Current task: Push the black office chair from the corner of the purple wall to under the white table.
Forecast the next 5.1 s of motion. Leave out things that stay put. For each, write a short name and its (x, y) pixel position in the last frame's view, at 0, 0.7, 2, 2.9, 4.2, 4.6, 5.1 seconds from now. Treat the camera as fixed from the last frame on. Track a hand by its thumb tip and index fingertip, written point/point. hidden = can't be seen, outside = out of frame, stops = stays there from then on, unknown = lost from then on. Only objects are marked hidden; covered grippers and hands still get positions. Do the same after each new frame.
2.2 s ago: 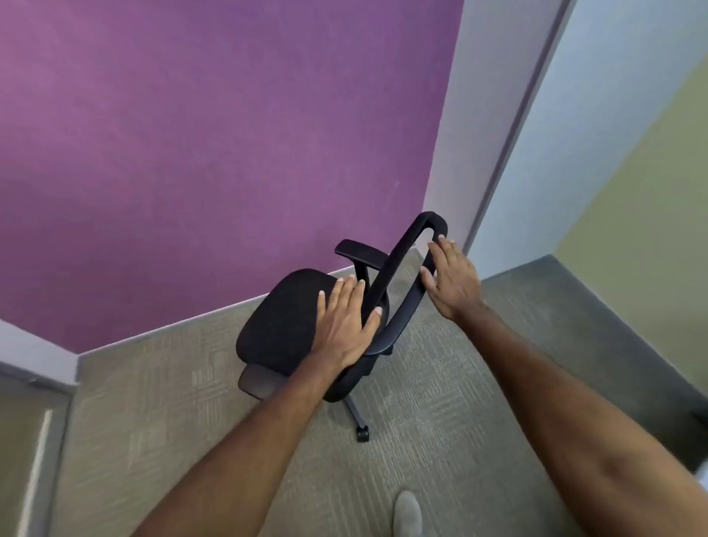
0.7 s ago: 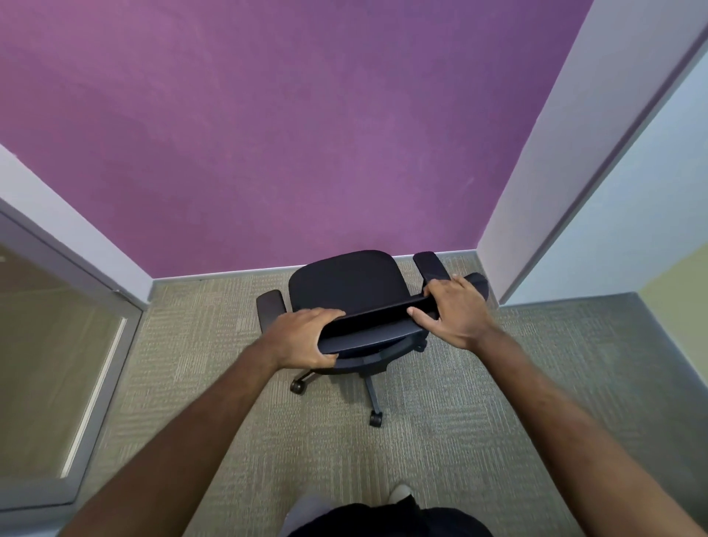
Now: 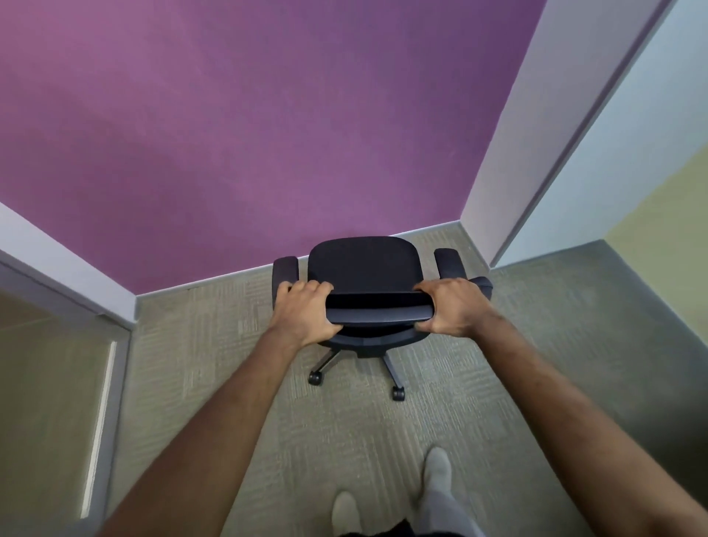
black office chair: (371, 301) (389, 335) (560, 321) (665, 243) outside outside outside
left hand: (342, 325)/(329, 289) (358, 367)/(359, 326) (503, 312)/(523, 287) (617, 228)/(641, 221) outside outside outside
right hand: (413, 325)/(413, 287) (438, 379)/(447, 359) (578, 365)/(600, 352) (671, 269)/(701, 273) outside outside outside

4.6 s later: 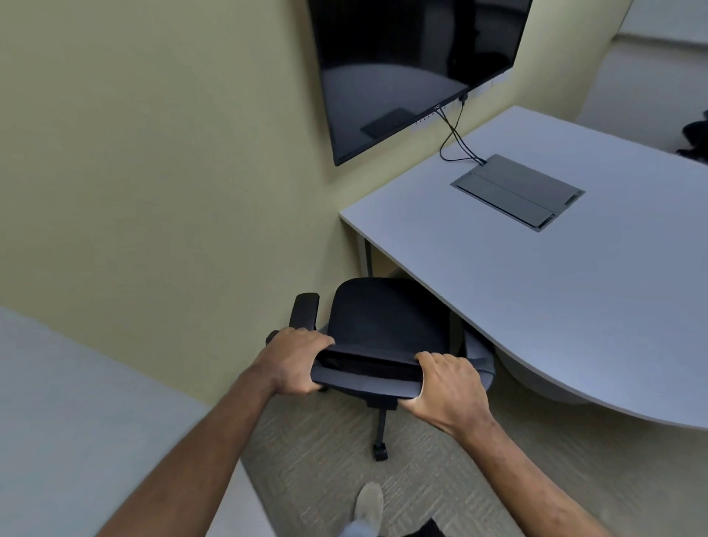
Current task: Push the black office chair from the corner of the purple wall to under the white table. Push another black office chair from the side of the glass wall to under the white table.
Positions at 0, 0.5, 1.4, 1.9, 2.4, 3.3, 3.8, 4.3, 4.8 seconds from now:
black office chair: (378, 349) (390, 340) (409, 321) (404, 305) (391, 285) (387, 283) (400, 295) stops
left hand: (326, 380)/(330, 354) (322, 338)/(334, 312) (359, 281)/(367, 268) (361, 259)/(372, 246) (355, 242)/(367, 227) (352, 243)/(366, 222) (385, 273)/(402, 244) (504, 326)/(515, 294) outside
right hand: (397, 395)/(420, 369) (379, 364)/(410, 347) (400, 308)/(430, 301) (394, 279)/(422, 280) (381, 259)/(408, 259) (378, 258)/(404, 257) (398, 279)/(425, 264) (527, 355)/(560, 338) outside

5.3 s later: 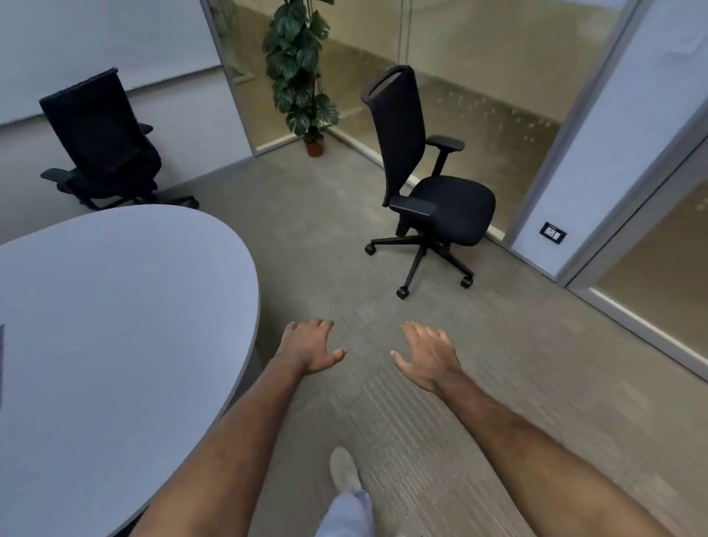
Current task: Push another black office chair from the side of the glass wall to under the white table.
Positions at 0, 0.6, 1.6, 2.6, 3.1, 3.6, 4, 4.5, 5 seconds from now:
black office chair: (429, 194) (429, 194) (429, 194) (423, 195) (421, 197) (419, 202) (426, 203) (438, 206) (442, 201)
left hand: (346, 345)/(331, 318) (373, 227)/(363, 212) (396, 114)/(384, 105) (380, 76)/(380, 78) (375, 84)/(372, 88) (384, 104)/(378, 95) (408, 118)/(397, 116) (428, 135)/(420, 129) (452, 138)/(436, 131)
right hand: (395, 347)/(406, 323) (420, 235)/(433, 223) (434, 130)/(440, 123) (382, 85)/(391, 87) (379, 103)/(388, 94) (401, 126)/(400, 115) (426, 123)/(429, 132) (443, 130)/(455, 135) (476, 128)/(480, 128)

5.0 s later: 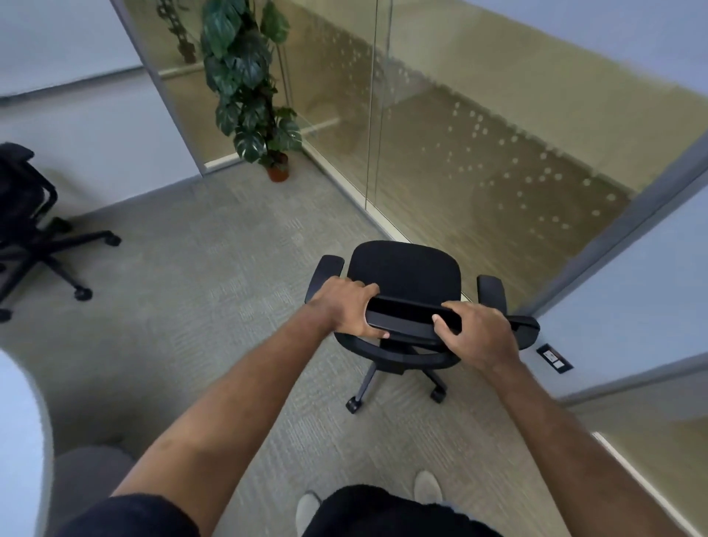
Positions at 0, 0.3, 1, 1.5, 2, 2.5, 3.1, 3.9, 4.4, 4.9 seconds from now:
black office chair: (407, 310) (430, 306) (419, 308) (352, 315) (296, 308) (276, 290) (270, 268) (210, 306) (185, 326) (174, 331)
left hand: (391, 333)/(373, 294) (422, 331)/(396, 298) (420, 335)/(379, 314) (381, 335)/(328, 332) (341, 318)/(298, 328) (323, 291)/(287, 316) (308, 275)/(269, 300) (255, 308)/(214, 340) (230, 325)/(185, 360) (229, 326)/(183, 363)
right hand: (439, 317)/(448, 306) (472, 309)/(475, 298) (456, 298)/(452, 290) (390, 282)/(381, 277) (323, 258)/(319, 263) (286, 248)/(279, 251) (266, 240)/(261, 249) (207, 273)/(204, 282) (184, 289)/(177, 301) (177, 289)/(171, 300)

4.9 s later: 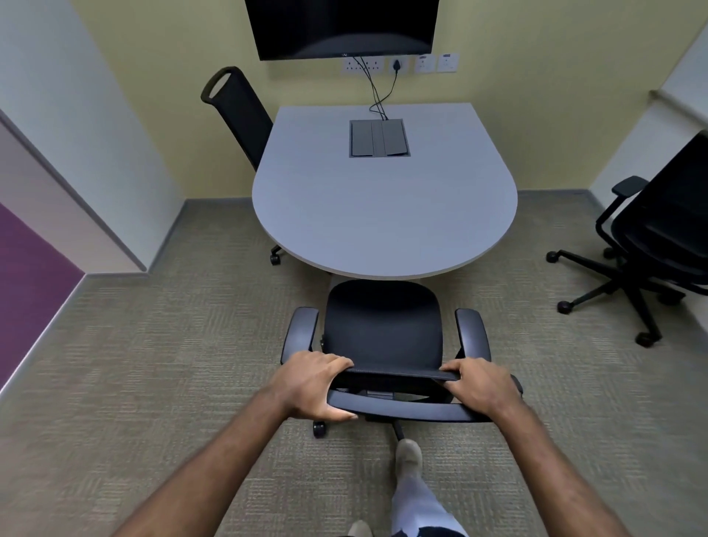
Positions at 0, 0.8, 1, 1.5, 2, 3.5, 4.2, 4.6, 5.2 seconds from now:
black office chair: (387, 363) (386, 369) (387, 370) (382, 375) (373, 354) (384, 319) stops
left hand: (356, 413)/(351, 362) (340, 417)/(348, 369) (340, 426)/(346, 375) (327, 440)/(334, 390) (308, 392)/(311, 354) (352, 277)/(349, 256) (342, 286)/(340, 262) stops
right hand: (441, 378)/(437, 370) (458, 431)/(445, 385) (457, 438)/(446, 395) (446, 449)/(443, 412) (419, 400)/(414, 364) (434, 282)/(428, 263) (422, 292)/(419, 267) (423, 298)/(421, 272) (425, 292)/(422, 271)

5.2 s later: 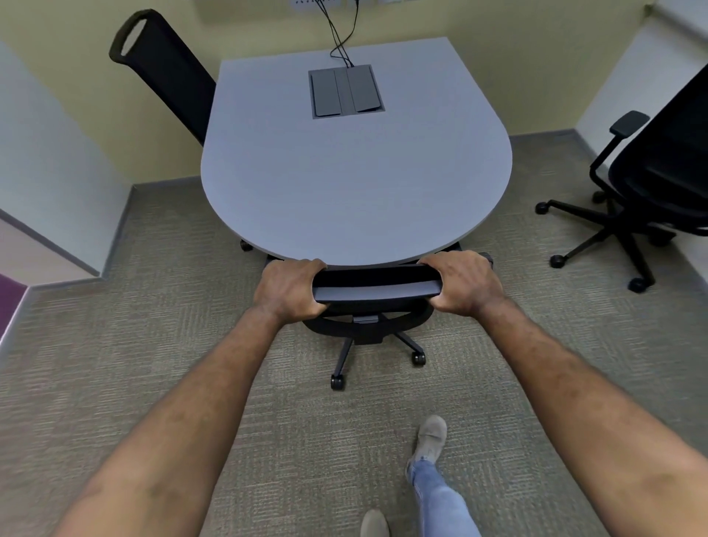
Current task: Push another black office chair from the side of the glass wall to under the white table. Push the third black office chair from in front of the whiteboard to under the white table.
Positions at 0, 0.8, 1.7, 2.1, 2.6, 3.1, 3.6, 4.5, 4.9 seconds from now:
black office chair: (371, 304) (351, 293) (351, 293) (351, 293) (351, 293) hidden hidden hidden hidden
left hand: (329, 303)/(320, 271) (438, 349)/(429, 296) (707, 351)/(702, 303) outside outside outside outside outside outside
right hand: (428, 298)/(421, 269) (498, 339)/(514, 289) outside outside outside outside outside outside outside

